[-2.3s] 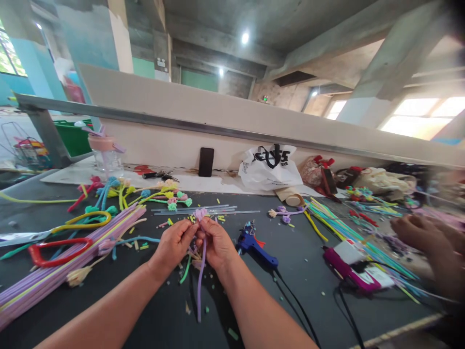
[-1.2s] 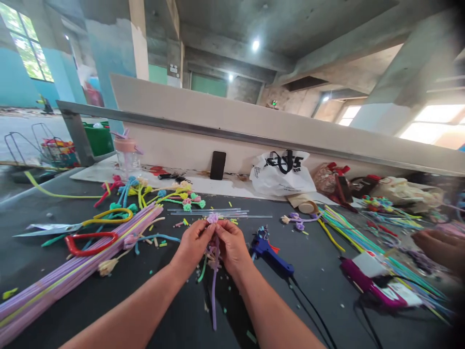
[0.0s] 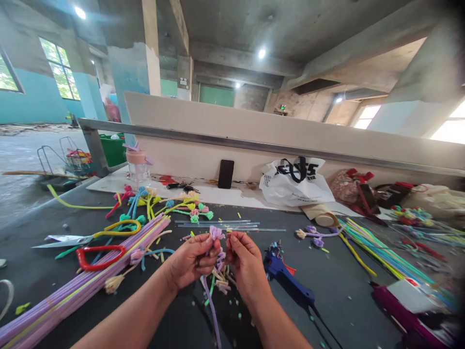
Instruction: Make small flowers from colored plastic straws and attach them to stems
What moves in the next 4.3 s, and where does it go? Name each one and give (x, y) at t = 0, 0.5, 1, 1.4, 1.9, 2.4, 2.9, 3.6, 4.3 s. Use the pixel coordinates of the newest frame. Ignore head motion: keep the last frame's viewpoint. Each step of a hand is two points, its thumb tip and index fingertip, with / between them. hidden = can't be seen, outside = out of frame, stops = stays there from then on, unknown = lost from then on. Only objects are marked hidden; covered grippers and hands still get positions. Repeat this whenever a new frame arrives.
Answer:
purple flower with long stem: (216, 236) (220, 238) (196, 221) (201, 228) (212, 234) (213, 240) (216, 241) (220, 238) (220, 241)
left hand: (214, 241)/(216, 250) (218, 242)/(222, 250) (198, 226)/(203, 228) (199, 232)/(203, 238) (210, 237)/(214, 243) (212, 244)/(211, 253) (214, 244)/(212, 255) (220, 240)/(219, 247) (222, 243)/(216, 251)
right hand: (231, 236)/(229, 239) (229, 242)/(228, 238) (232, 239)/(231, 236) (221, 248)/(216, 249) (226, 241)/(223, 240) (233, 241)/(231, 237) (235, 243)/(231, 239) (225, 241)/(225, 242) (226, 241)/(225, 244)

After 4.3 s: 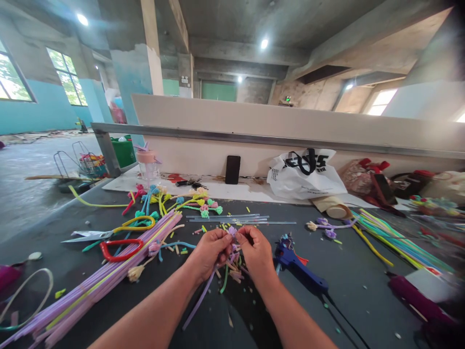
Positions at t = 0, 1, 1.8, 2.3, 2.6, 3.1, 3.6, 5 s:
purple flower with long stem: (232, 234) (226, 231) (222, 225) (211, 216) (215, 216) stops
blue hot glue gun: (296, 266) (296, 266) (291, 250) (276, 230) (268, 234) (255, 240) (251, 240) (249, 241)
left hand: (234, 235)/(229, 243) (229, 236)/(227, 239) (223, 231)/(222, 236) (214, 222)/(213, 224) (218, 223)/(216, 225) (220, 223)/(215, 226) stops
right hand: (238, 234)/(237, 237) (266, 228)/(267, 213) (305, 262)/(298, 248) (255, 231)/(252, 228) (249, 237)/(246, 235) (237, 246)/(239, 244) (236, 248)/(239, 249) (238, 250)/(241, 250)

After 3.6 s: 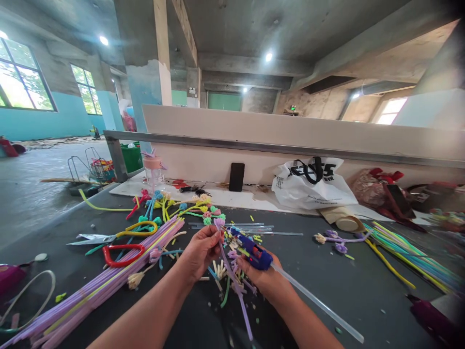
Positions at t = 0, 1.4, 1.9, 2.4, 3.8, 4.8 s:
purple flower with long stem: (219, 226) (219, 226) (221, 227) (219, 225) (224, 238) (232, 240)
blue hot glue gun: (254, 251) (251, 251) hidden hidden (304, 284) (304, 284)
left hand: (222, 233)/(218, 235) (224, 232)/(219, 238) (225, 233)/(220, 238) (222, 233)/(218, 237) (224, 248)/(223, 251) (233, 246)/(229, 250)

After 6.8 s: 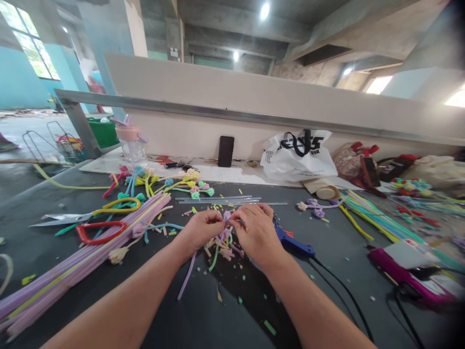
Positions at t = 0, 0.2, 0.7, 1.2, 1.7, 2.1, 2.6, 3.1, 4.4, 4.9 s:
purple flower with long stem: (227, 219) (226, 219) (226, 218) (226, 218) (225, 217) (224, 217) (207, 216) (216, 211) (227, 216) (228, 217)
left hand: (228, 224)/(223, 229) (227, 222)/(222, 228) (230, 222)/(223, 227) (225, 221)/(219, 230) (222, 214)/(220, 224) (220, 218)/(216, 222) (204, 219)/(202, 230) (213, 213)/(210, 226) (226, 218)/(223, 230) (227, 220)/(226, 231)
right hand: (232, 219)/(233, 223) (234, 218)/(234, 218) (236, 218)/(235, 219) (235, 219)/(234, 221) (242, 211)/(240, 212) (245, 212)/(241, 214) (242, 215)/(239, 216) (242, 214)/(238, 217) (233, 220)/(232, 220) (235, 217)/(234, 222)

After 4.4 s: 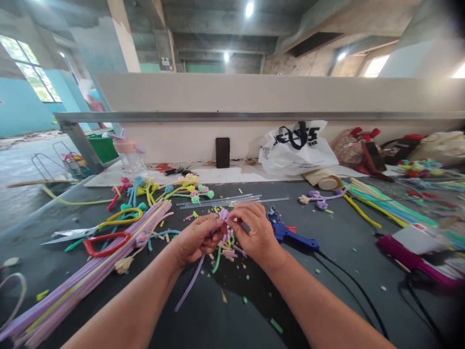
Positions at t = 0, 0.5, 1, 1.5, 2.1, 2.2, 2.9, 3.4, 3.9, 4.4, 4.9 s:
purple flower with long stem: (225, 217) (225, 218) (226, 218) (222, 217) (219, 209) (221, 209) (226, 212) (222, 207) stops
left hand: (224, 220)/(221, 232) (225, 221)/(224, 232) (226, 221)/(225, 234) (222, 221)/(223, 231) (222, 217)/(223, 221) (224, 217)/(222, 222) (225, 226)/(226, 233) (226, 224)/(231, 220) (222, 214)/(224, 219) (229, 214)/(229, 219) (226, 214)/(223, 219)
right hand: (230, 221)/(229, 221) (233, 218)/(232, 223) (233, 218)/(233, 224) (236, 216)/(234, 213) (238, 212)/(234, 213) (233, 215)/(230, 216) (226, 220)/(229, 221) (231, 213)/(231, 214) (230, 216)/(229, 213) (226, 223)/(222, 223) (225, 224)/(224, 224)

